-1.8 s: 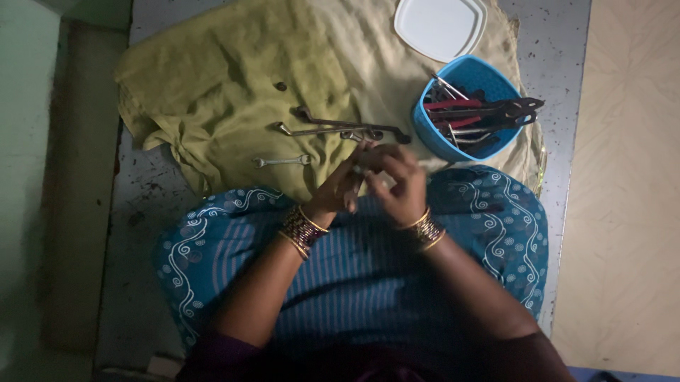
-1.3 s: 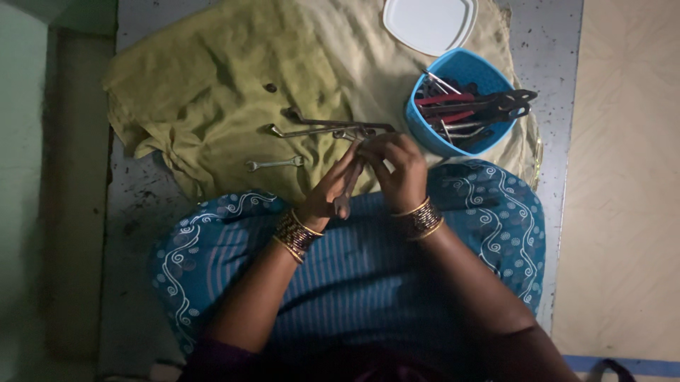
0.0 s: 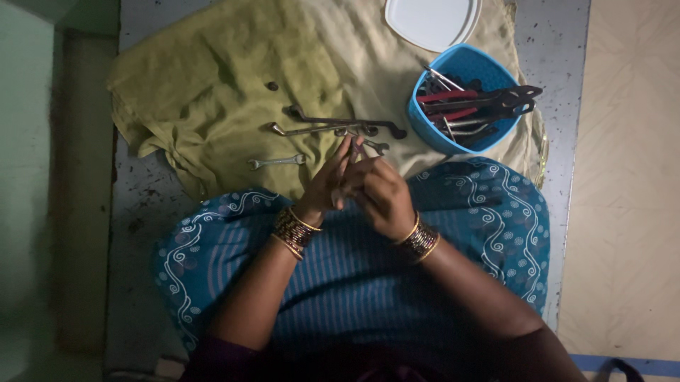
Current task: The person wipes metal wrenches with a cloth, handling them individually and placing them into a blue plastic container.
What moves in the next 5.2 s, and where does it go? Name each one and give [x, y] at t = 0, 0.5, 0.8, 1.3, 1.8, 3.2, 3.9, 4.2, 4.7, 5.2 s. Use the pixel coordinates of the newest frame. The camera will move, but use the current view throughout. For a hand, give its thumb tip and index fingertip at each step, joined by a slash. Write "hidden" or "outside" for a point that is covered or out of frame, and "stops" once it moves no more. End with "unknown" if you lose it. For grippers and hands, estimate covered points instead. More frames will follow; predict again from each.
dark rusty open-ended wrench: [346, 172] [352, 178] [355, 169] [353, 172] [353, 179] [353, 179] [364, 186] [367, 186] [350, 164] [355, 165]
small green wiping cloth: hidden [365, 151] [352, 188] [350, 183] [362, 153] [369, 152] [375, 153] [373, 154] [355, 187] [359, 185]
left hand: [344, 212]/[353, 141] [340, 215]/[357, 140] [350, 182]/[358, 134] [342, 187]/[359, 139] [347, 211]/[352, 148] [339, 211]/[359, 142] [357, 227]/[365, 152] [362, 226]/[363, 155] [354, 199]/[345, 135] [366, 189]/[346, 133]
right hand: [352, 190]/[350, 183] [367, 158]/[376, 147] [357, 189]/[368, 179] [354, 179]/[361, 169] [365, 162]/[373, 155] [373, 149]/[377, 147] [375, 148]/[379, 144] [373, 151]/[378, 148] [355, 187]/[354, 180] [357, 186]/[356, 178]

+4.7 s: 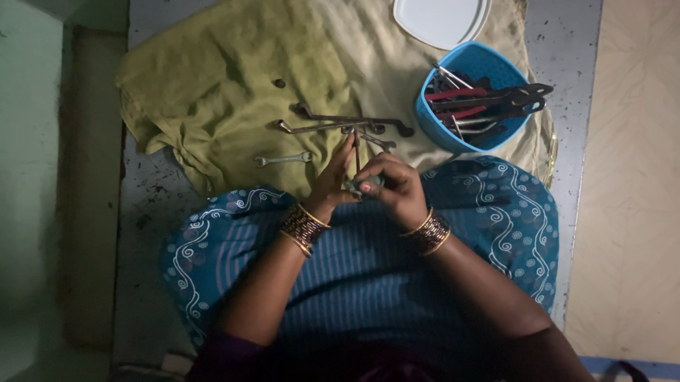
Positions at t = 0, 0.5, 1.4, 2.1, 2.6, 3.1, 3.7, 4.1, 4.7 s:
dark rusty open-ended wrench: [357, 164] [362, 165] [353, 163] [358, 162] [374, 184] [374, 184] [378, 184] [356, 171] [362, 174]
small green wiping cloth: [361, 187] [366, 185] [362, 186] [364, 186] [381, 152] stops
left hand: [360, 199]/[351, 135] [372, 189]/[353, 133] [371, 189]/[356, 133] [359, 183]/[356, 134] [361, 227]/[374, 150] [365, 224]/[374, 151] [369, 226]/[377, 153] [337, 197]/[366, 141] [349, 203]/[369, 142]
right hand: [362, 187]/[361, 180] [364, 186]/[363, 178] [360, 186]/[362, 179] [361, 185]/[361, 178] [383, 148]/[388, 144] [384, 148]/[388, 146] [384, 148]/[390, 144] [383, 147]/[388, 144] [379, 152]/[385, 148]

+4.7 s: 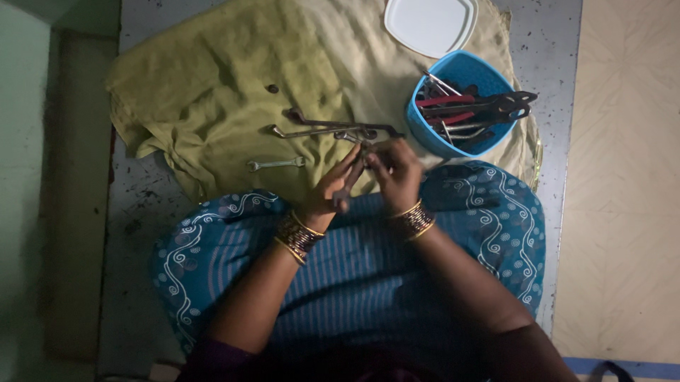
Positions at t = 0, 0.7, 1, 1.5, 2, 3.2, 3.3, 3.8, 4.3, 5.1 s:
dark rusty open-ended wrench: [353, 176] [353, 178] [347, 162] [357, 176] [355, 178] [355, 150] [348, 152] [320, 174] [315, 170] [366, 159]
small green wiping cloth: [368, 155] [361, 157] [359, 182] [356, 165] [354, 166] [397, 140] [389, 143] [363, 169] [336, 196] hidden
left hand: [341, 205]/[359, 145] [345, 190]/[359, 150] [334, 145]/[347, 143] [344, 157]/[359, 148] [347, 163]/[372, 151] [325, 156]/[336, 149] [318, 151]/[326, 148] [313, 154]/[320, 158] [305, 146]/[312, 138] [328, 157]/[331, 144]
right hand: [369, 155]/[375, 151] [362, 159]/[368, 155] [353, 181]/[352, 174] [361, 164]/[364, 158] [361, 162]/[362, 154] [394, 136]/[397, 128] [385, 141]/[389, 133] [331, 213]/[330, 208] [340, 190]/[339, 177] [363, 161]/[362, 154]

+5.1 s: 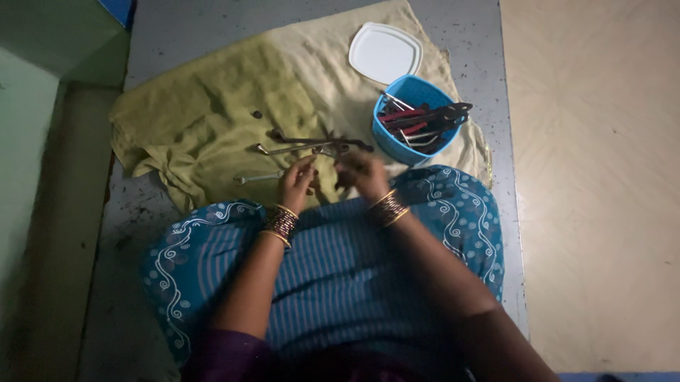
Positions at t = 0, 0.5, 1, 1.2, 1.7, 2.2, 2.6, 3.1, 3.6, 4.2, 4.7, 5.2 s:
dark rusty open-ended wrench: [345, 170] [435, 105] [428, 118] [426, 120] [431, 123] [433, 126] [434, 126] [436, 126] [435, 127] [441, 127] stops
right hand: [342, 170]/[341, 164] [439, 98]/[443, 97] [424, 111]/[425, 110] [431, 113]/[433, 110] [439, 121]/[447, 112] [509, 110]/[512, 107] [434, 117]/[431, 114] [435, 114]/[443, 117] [440, 114]/[441, 112] [463, 117]/[467, 117] [464, 119]/[464, 114] [478, 118]/[487, 114]

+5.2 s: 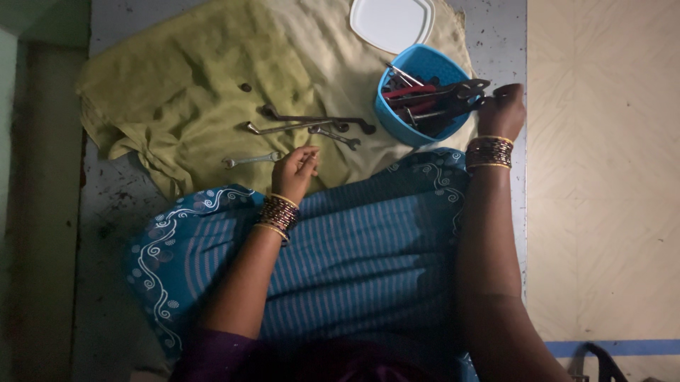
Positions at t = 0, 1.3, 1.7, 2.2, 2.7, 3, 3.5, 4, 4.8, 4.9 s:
dark rusty open-ended wrench: [452, 109] [459, 91] [449, 67] [445, 76] stops
left hand: [315, 156]/[318, 149] [316, 158]/[318, 153] [318, 158]/[320, 154] [321, 159]/[323, 154] [323, 160]/[325, 154] [323, 159]/[324, 155] [319, 162]/[317, 159] [323, 176]/[316, 171] [327, 139]/[326, 133] [328, 139]/[326, 132]
right hand: [492, 96]/[503, 92] [492, 80]/[496, 79] [483, 54]/[482, 53] [484, 60]/[482, 61] [475, 59]/[471, 53] [490, 66]/[483, 55] [484, 50]/[485, 35] [330, 180]/[335, 175] [321, 190]/[329, 188] [320, 188]/[327, 188]

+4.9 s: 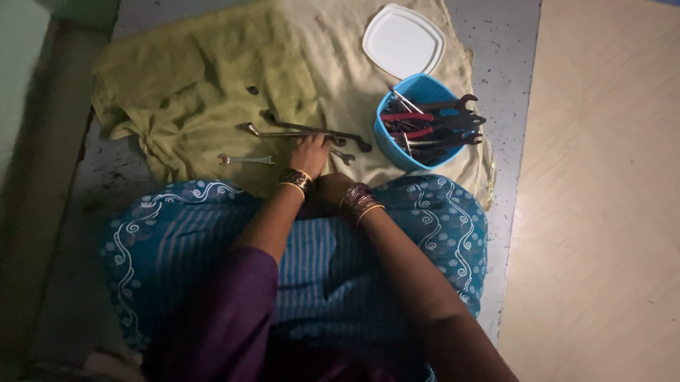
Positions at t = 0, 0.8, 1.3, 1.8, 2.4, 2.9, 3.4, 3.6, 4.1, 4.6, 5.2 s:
small green wiping cloth: hidden hidden [349, 145] [344, 158] [333, 156] [334, 132] [307, 148] [297, 155] [314, 157] [312, 144] [308, 148]
small silver open-ended wrench: [337, 152] [316, 157] [315, 156] [336, 149] [304, 149] [306, 156] [295, 156] [294, 158] [298, 156] [306, 159] [292, 159]
left hand: [327, 147]/[325, 140] [308, 164]/[307, 164] [311, 172]/[314, 163] [323, 165]/[325, 159] [286, 158]/[307, 121] [284, 159]/[308, 131] [276, 159]/[283, 135] [272, 156]/[289, 131] [276, 155]/[294, 129] [287, 158]/[303, 134] [271, 154]/[289, 132]
right hand: [312, 192]/[319, 193] [318, 192]/[315, 185] [345, 148]/[344, 142] [341, 145]/[338, 146] [324, 152]/[322, 156] [325, 135]/[330, 123] [290, 178]/[284, 160] [310, 171]/[305, 146] [315, 161]/[317, 148] [311, 150]/[311, 139] [316, 156]/[316, 145]

